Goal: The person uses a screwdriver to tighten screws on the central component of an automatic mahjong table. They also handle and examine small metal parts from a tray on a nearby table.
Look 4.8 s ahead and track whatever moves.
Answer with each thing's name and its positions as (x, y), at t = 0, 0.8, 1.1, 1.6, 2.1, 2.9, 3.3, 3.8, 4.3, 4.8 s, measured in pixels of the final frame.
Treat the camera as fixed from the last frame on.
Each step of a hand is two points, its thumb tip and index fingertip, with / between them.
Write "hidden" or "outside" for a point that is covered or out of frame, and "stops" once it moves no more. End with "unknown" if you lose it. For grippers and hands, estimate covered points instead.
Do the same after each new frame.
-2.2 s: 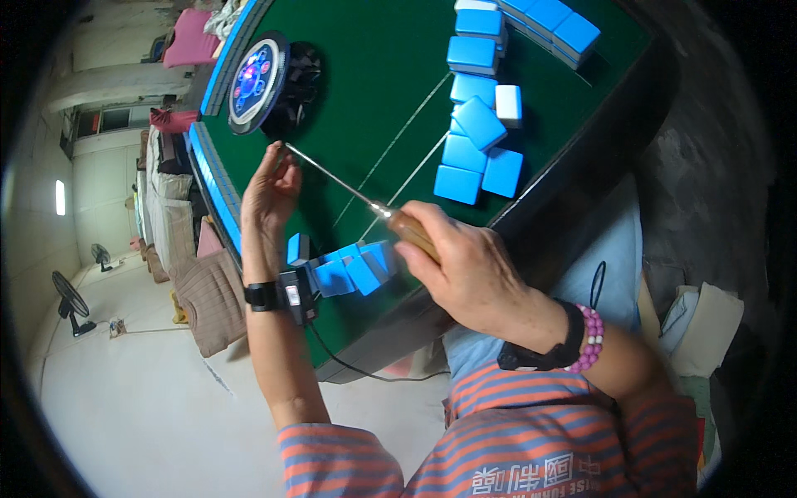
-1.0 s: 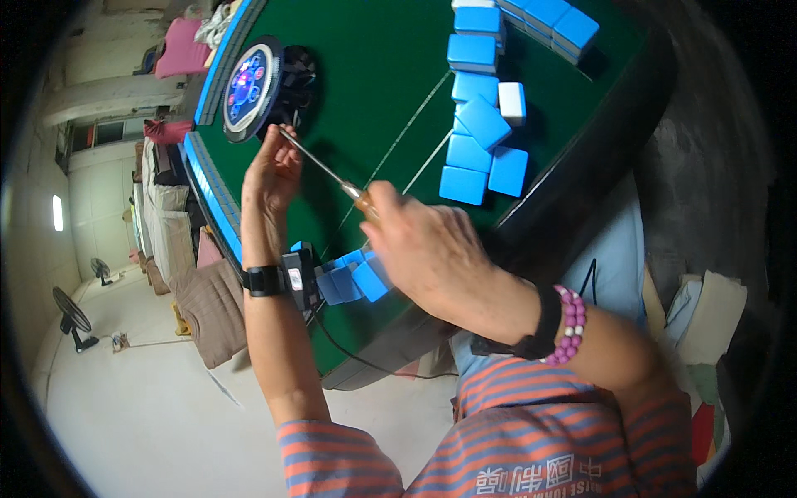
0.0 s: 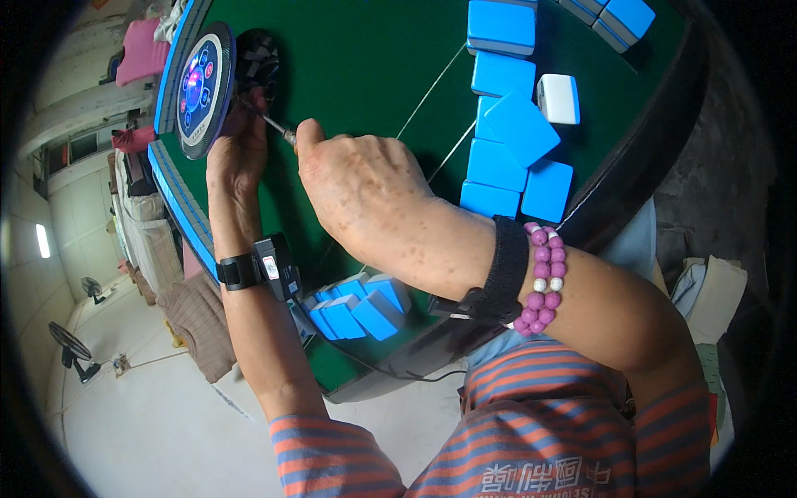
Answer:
left hand: (242, 105)/(234, 90) (239, 103)/(236, 89) (238, 102)/(236, 88) (238, 102)/(238, 87) (236, 103)/(235, 86) (229, 104)/(233, 87) (224, 105)/(232, 89) (222, 105)/(232, 88) (222, 104)/(231, 88) (241, 96)/(238, 80)
right hand: (318, 158)/(329, 150) (311, 161)/(329, 152) (324, 158)/(325, 139) (321, 163)/(330, 147) (304, 156)/(327, 152) (300, 158)/(322, 147) (308, 157)/(326, 145) (302, 147)/(322, 166) (308, 164)/(322, 143) (304, 144)/(322, 154)

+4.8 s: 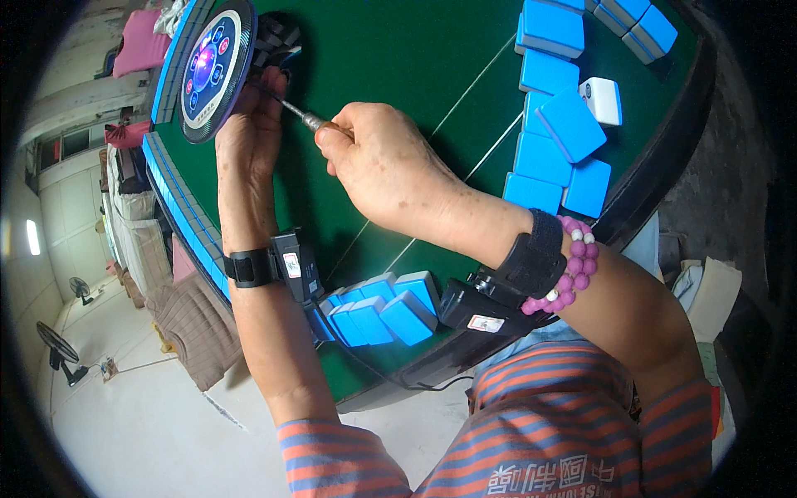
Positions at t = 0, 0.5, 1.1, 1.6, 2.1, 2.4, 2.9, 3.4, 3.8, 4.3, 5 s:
wooden-handled screwdriver: (310, 120) (309, 120) (310, 119) (309, 115) (305, 119) (305, 119) (300, 122) (304, 111) (308, 114) (304, 112) (297, 104)
right hand: (325, 132)/(342, 146) (335, 155)/(354, 135) (330, 150)/(351, 132) (330, 148)/(347, 135) (316, 141)/(328, 148) (324, 152)/(341, 146) (308, 132)/(311, 155) (323, 142)/(334, 131) (314, 128)/(318, 127) (312, 114)/(308, 127) (327, 130)/(330, 120)

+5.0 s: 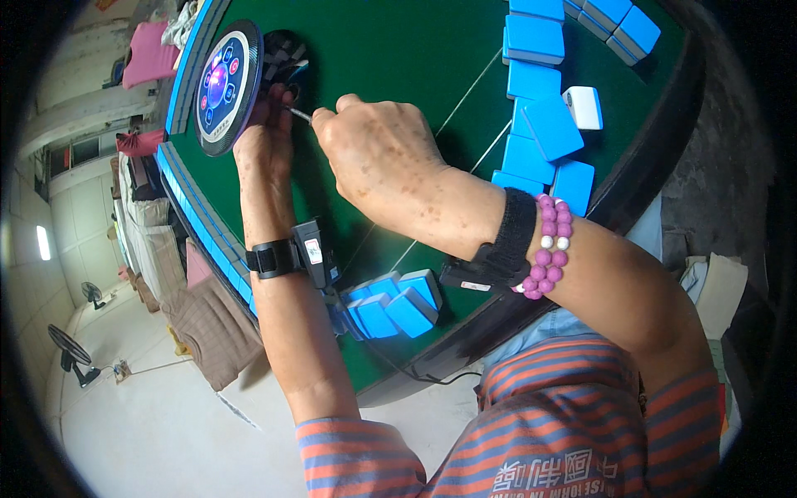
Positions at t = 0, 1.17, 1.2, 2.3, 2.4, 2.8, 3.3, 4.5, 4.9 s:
wooden-handled screwdriver: (309, 118) (334, 113) (332, 111) (308, 103) (312, 98) (309, 103) (310, 104) (316, 106) (328, 111)
left hand: (262, 100)/(258, 86) (260, 100)/(254, 89) (260, 101)/(254, 89) (246, 116)/(250, 105) (248, 116)/(252, 104) (249, 124)/(253, 112) (251, 118)/(253, 106) (247, 119)/(245, 108) (258, 112)/(258, 101)
right hand: (337, 142)/(340, 132) (353, 135)/(358, 124) (352, 134)/(357, 124) (337, 136)/(335, 134) (338, 130)/(339, 127) (338, 139)/(340, 129) (338, 133)/(339, 128) (350, 137)/(349, 125) (364, 133)/(360, 115)

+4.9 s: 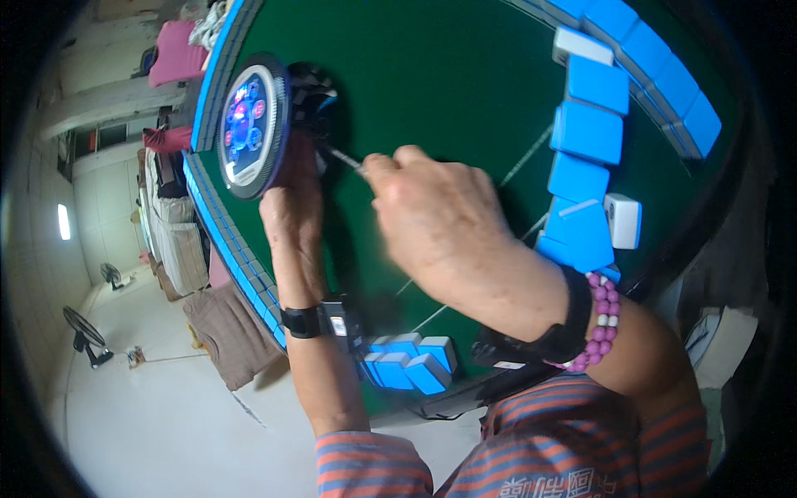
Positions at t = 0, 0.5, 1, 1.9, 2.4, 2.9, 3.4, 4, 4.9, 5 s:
wooden-handled screwdriver: (360, 168) (397, 142) (359, 125) (356, 118) (356, 116) (359, 116) (360, 116) (361, 115) (369, 128) (373, 129)
left hand: (286, 145)/(287, 130) (329, 164)/(330, 137) (331, 136)/(331, 121) (340, 136)/(340, 120) (341, 137)/(338, 122) (342, 136)/(338, 122) (342, 136)/(337, 124) (342, 136)/(336, 119) (345, 123)/(331, 104) (347, 126)/(335, 106)
right hand: (396, 195)/(392, 174) (441, 165)/(427, 130) (388, 126)/(393, 120) (374, 111)/(383, 107) (387, 112)/(391, 108) (385, 108)/(392, 106) (392, 107)/(393, 104) (404, 107)/(390, 97) (410, 128)/(396, 117) (414, 128)/(404, 118)

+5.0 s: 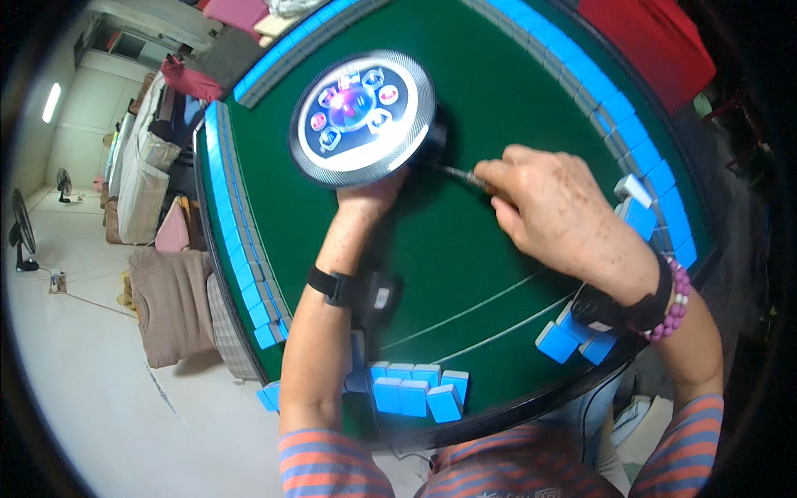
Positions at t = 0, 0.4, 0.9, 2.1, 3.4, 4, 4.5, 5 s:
wooden-handled screwdriver: (471, 178) (541, 193) (709, 291) hidden hidden hidden outside outside
small metal screw: hidden hidden (454, 269) hidden hidden hidden hidden outside
left hand: (401, 156)/(396, 132) (395, 174)/(395, 162) (448, 275)/(452, 270) unknown
right hand: (507, 193)/(500, 182) (573, 224)/(565, 200) (717, 334)/(715, 297) unknown

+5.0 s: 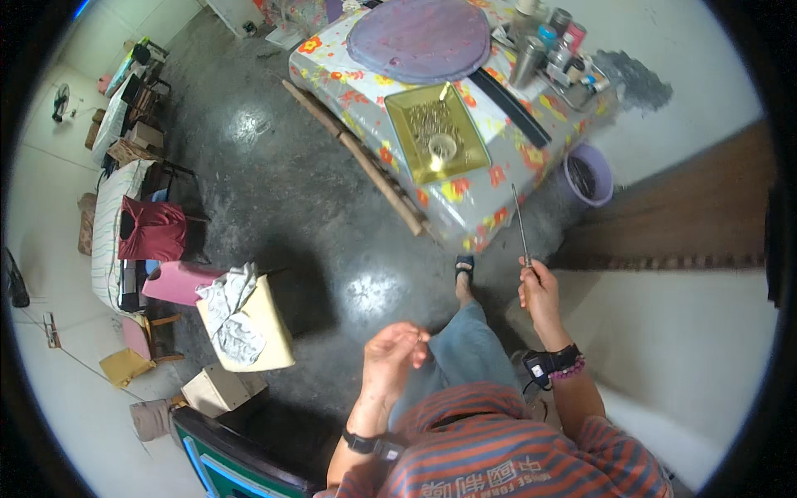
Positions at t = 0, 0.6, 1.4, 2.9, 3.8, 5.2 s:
wooden-handled screwdriver: (526, 253) (497, 138) (487, 129) stops
small metal screw: (428, 368) (436, 194) (420, 183) (442, 140) (444, 142) (448, 152)
small metal screw: hidden hidden hidden (442, 131) (443, 134) (449, 147)
left hand: (411, 332)/(415, 332) (430, 190)/(437, 194) (418, 183)/(419, 181) (437, 140)/(441, 137) (439, 142)/(440, 139) (446, 152)/(446, 146)
right hand: (524, 270)/(517, 263) (505, 154)/(504, 139) (439, 137)/(436, 132) (448, 128)/(445, 124) (451, 134)/(442, 128) (453, 146)/(450, 142)

